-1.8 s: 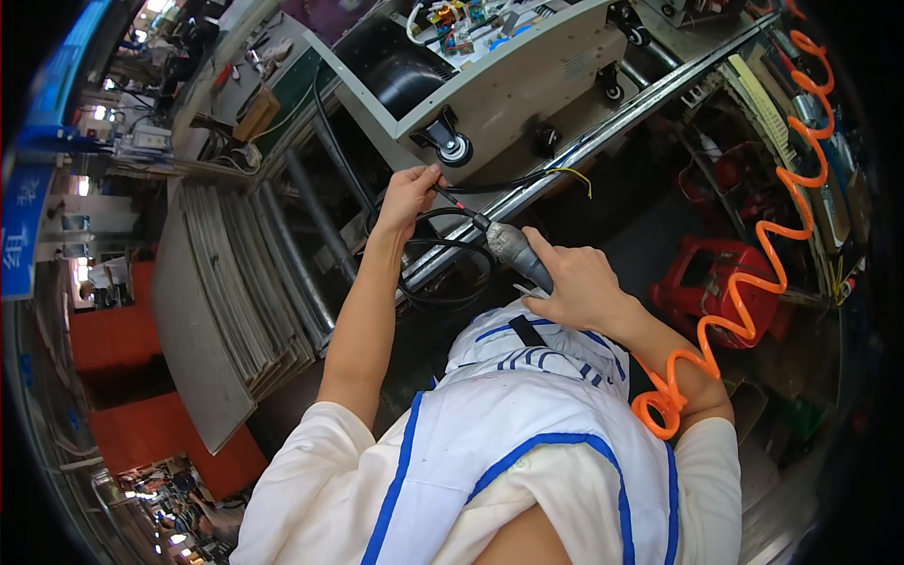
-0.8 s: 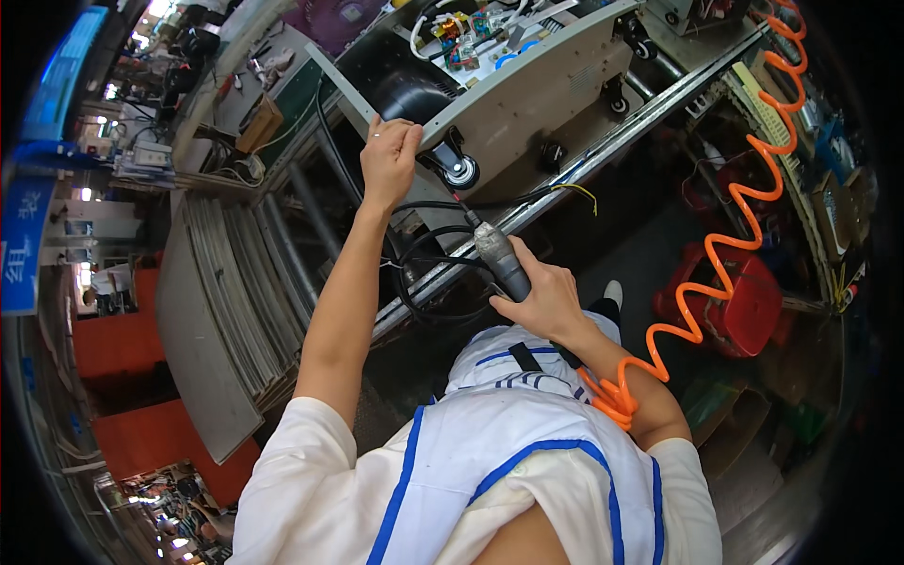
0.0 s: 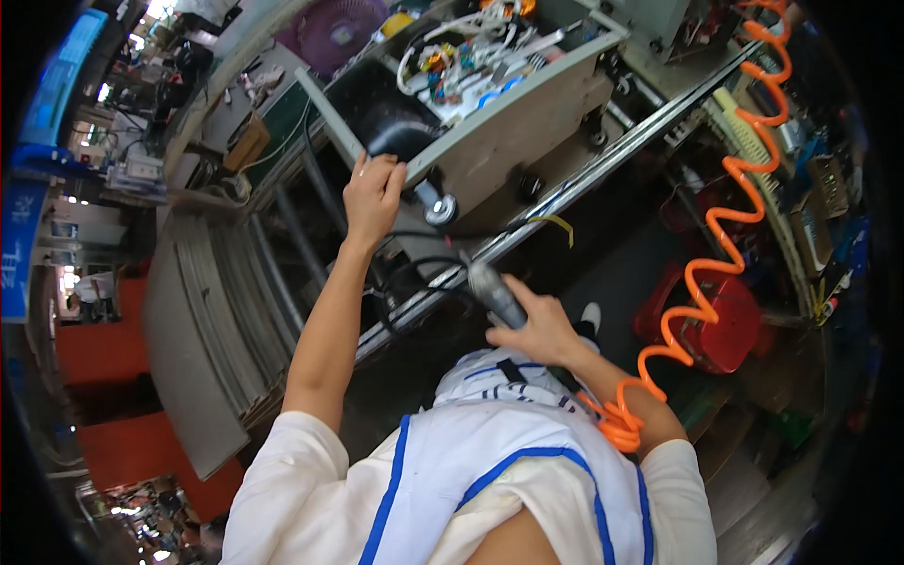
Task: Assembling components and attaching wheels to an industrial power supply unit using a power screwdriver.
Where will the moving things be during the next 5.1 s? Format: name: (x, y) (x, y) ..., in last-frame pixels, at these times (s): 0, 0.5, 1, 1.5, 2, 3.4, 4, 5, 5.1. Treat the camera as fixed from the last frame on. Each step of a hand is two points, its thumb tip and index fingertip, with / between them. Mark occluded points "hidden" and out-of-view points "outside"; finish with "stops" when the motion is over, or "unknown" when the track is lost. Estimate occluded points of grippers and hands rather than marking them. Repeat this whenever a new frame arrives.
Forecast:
grey pneumatic screwdriver: (496, 295) (685, 223) (671, 97) (661, 87) (660, 82) (669, 115) (596, 160) (569, 298) (576, 313)
open grey power supply chassis: (463, 110) (462, 112) (465, 89) stops
handful of brass screws: hidden hidden hidden hidden (452, 3) (435, 9) (564, 214) (511, 313) (506, 321)
left hand: (400, 166)/(398, 165) (402, 168)/(392, 165) outside (500, 2)/(481, 1) (461, 3)/(452, 10) (407, 5)/outside (536, 192)/(543, 176) (518, 286)/(524, 278) (516, 299)/(524, 292)
right hand: (499, 337)/(510, 281) (676, 239)/(678, 219) (674, 107)/(666, 97) (664, 83)/(659, 89) (663, 81)/(659, 86) (678, 142)/(666, 132) (609, 208)/(579, 162) (556, 335)/(553, 295) (563, 349)/(563, 311)

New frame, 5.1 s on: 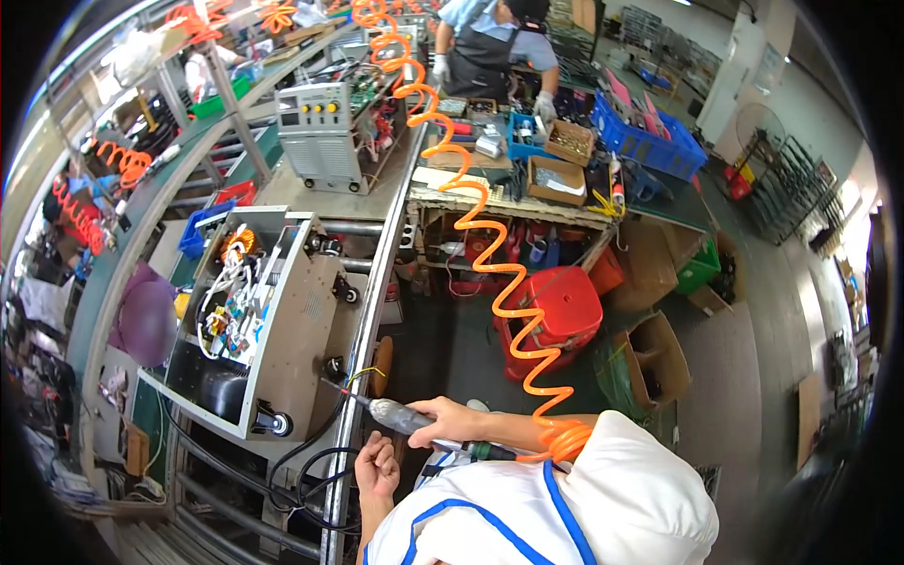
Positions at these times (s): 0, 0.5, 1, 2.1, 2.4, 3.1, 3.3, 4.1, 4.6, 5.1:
grey pneumatic screwdriver: (403, 418) (437, 398) (438, 367) (438, 405) (433, 405) (418, 422) (416, 420) (423, 427) (429, 399) (428, 391)
handful of brass screws: (381, 459) (398, 460) (401, 420) (361, 422) (363, 426) (348, 450) (351, 447) (354, 443) (356, 406) (364, 409)
left hand: (375, 441)/(375, 433) (395, 441)/(400, 440) (395, 396)/(403, 398) (336, 403)/(348, 404) (342, 407)/(355, 406) (332, 430)/(343, 430) (331, 428)/(336, 435) (332, 421)/(342, 417) (336, 392)/(349, 388) (341, 389)/(353, 391)
right hand: (412, 443)/(397, 424) (443, 419)/(437, 412) (450, 383)/(435, 377) (456, 423)/(434, 404) (462, 425)/(434, 401) (447, 436)/(416, 416) (445, 441)/(415, 423) (444, 442)/(425, 425) (444, 416)/(424, 393) (445, 403)/(423, 388)

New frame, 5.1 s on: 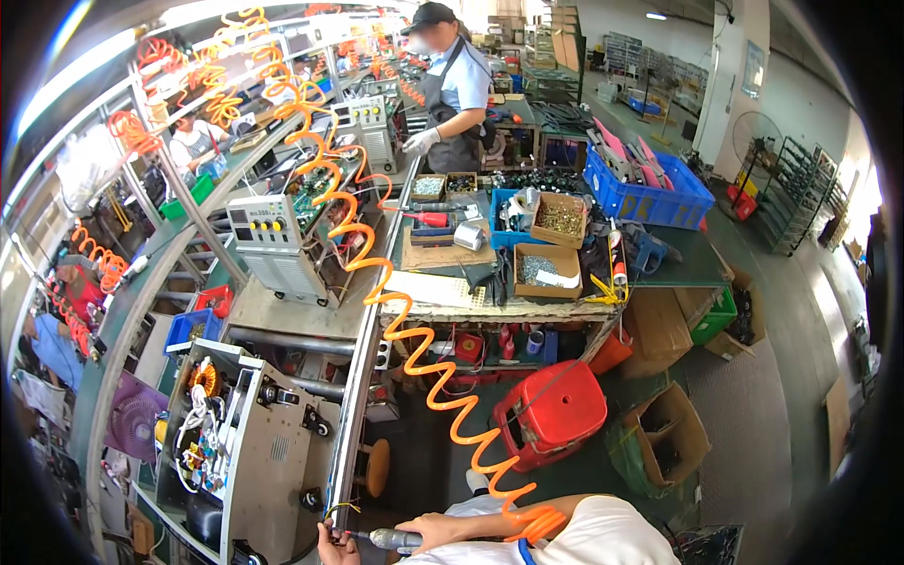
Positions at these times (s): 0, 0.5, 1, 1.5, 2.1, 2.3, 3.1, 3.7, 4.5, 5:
grey pneumatic screwdriver: (397, 540) (436, 511) (491, 411) (492, 417) (489, 420) (489, 419) (497, 402) (504, 385) outside outside
handful of brass screws: (340, 542) (372, 498) hidden hidden hidden hidden hidden hidden outside outside
left hand: (316, 523)/(328, 526) (347, 473)/(375, 471) (389, 383)/(394, 383) (380, 369)/(381, 371) (382, 365)/(379, 366) (383, 365)/(380, 367) (395, 287)/(398, 284) (409, 264)/(413, 264) outside (252, 558)/(259, 560)
right hand: (412, 554)/(393, 533) (450, 536)/(436, 497) (498, 430)/(489, 405) (494, 431)/(491, 416) (490, 436)/(492, 418) (492, 437)/(494, 418) (510, 422)/(510, 405) (510, 408)/(506, 389) outside outside

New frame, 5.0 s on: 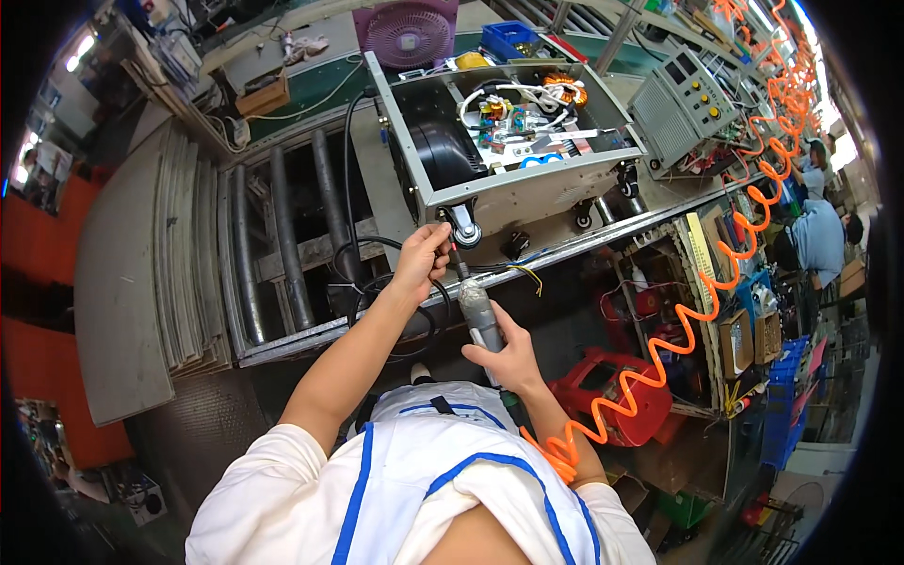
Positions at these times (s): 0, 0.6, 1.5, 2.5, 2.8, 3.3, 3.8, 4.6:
grey pneumatic screwdriver: (480, 319) (478, 313) (496, 370) (501, 375) (503, 374) (515, 330) (508, 302) (524, 333)
handful of brass screws: (436, 254) (411, 280) (418, 283) (441, 287) (436, 291) (417, 298) (412, 314) (452, 284)
left hand: (447, 225)/(446, 234) (411, 267)/(421, 262) (417, 258)/(431, 260) (435, 259)/(444, 269) (440, 264)/(445, 276) (416, 267)/(432, 270) (424, 285)/(432, 283) (456, 255)/(466, 264)
right hand: (470, 347)/(483, 300) (463, 341)/(480, 299) (492, 407)/(494, 358) (495, 411)/(501, 362) (498, 410)/(507, 360) (508, 363)/(506, 321) (501, 330)/(510, 287) (518, 369)/(526, 322)

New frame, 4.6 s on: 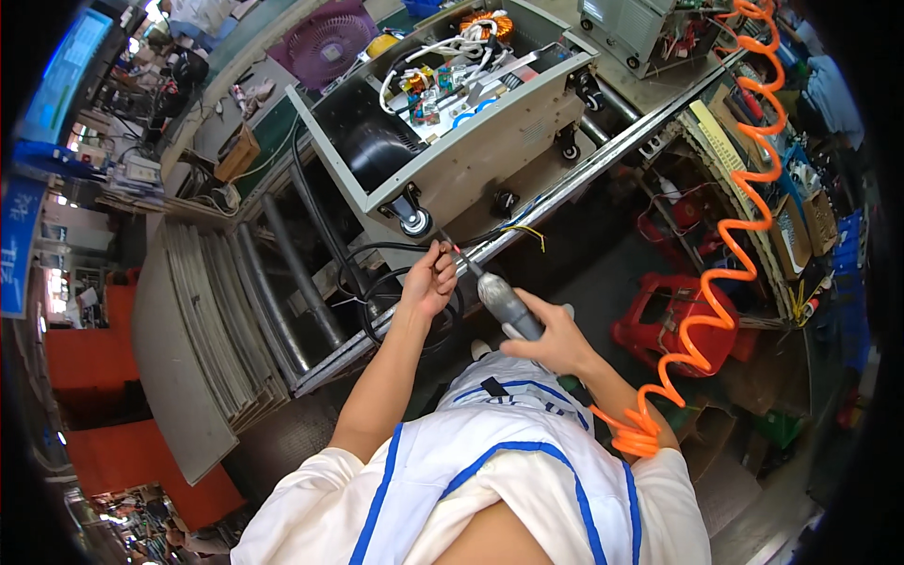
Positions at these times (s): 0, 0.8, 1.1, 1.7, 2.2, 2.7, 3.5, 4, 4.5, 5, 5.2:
grey pneumatic screwdriver: (508, 307) (566, 309) (590, 291) (594, 299) (523, 292) (506, 286) (496, 285) stops
handful of brass screws: (439, 271) (485, 257) (503, 251) hidden hidden hidden hidden hidden hidden hidden hidden
black caster wheel with mounting plate: (503, 203) (503, 203) (503, 203) (479, 220) (436, 248) (439, 246) (439, 238) (434, 237) (443, 231) stops
left hand: (433, 241)/(446, 247) (493, 230)/(503, 237) (475, 216)/(512, 221) (464, 207)/(469, 224) (420, 241)/(434, 260) (418, 247)/(416, 250) (419, 237)/(407, 242) (415, 233)/(404, 242) (427, 230)/(410, 238) stops
right hand: (508, 347)/(511, 293) (569, 341)/(562, 300) (592, 318)/(584, 282) (594, 326)/(587, 290) (523, 319)/(522, 284) (507, 308)/(501, 279) (494, 306)/(496, 273) stops

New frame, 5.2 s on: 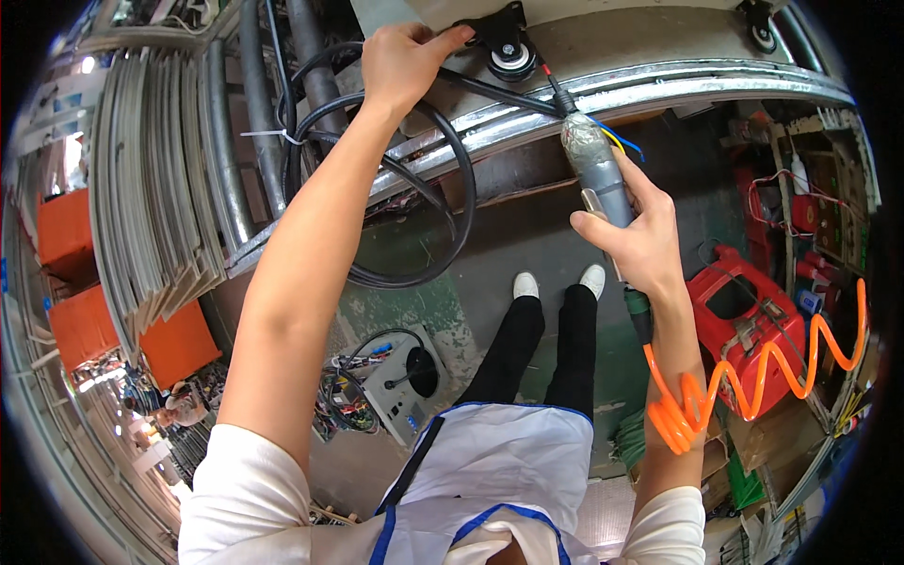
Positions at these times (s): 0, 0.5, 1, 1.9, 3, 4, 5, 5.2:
grey pneumatic screwdriver: (597, 172) (589, 174) (597, 173) (597, 168) (571, 264) (573, 182) (577, 173) (577, 172)
handful of brass screws: hidden hidden hidden hidden (432, 100) (430, 113) (410, 135) (414, 136)
left hand: (471, 33)/(436, 46) (466, 32)/(441, 41) (465, 33)/(438, 45) (456, 36)/(428, 47) (446, 54)/(456, 77) (426, 97)/(440, 80) (420, 82)/(440, 82) (428, 91)/(443, 84)
right hand: (583, 217)/(600, 155) (571, 218)/(595, 158) (583, 217)/(589, 161) (580, 214)/(601, 148) (559, 330)/(575, 234) (566, 237)/(581, 182) (564, 227)/(603, 155) (570, 220)/(601, 154)

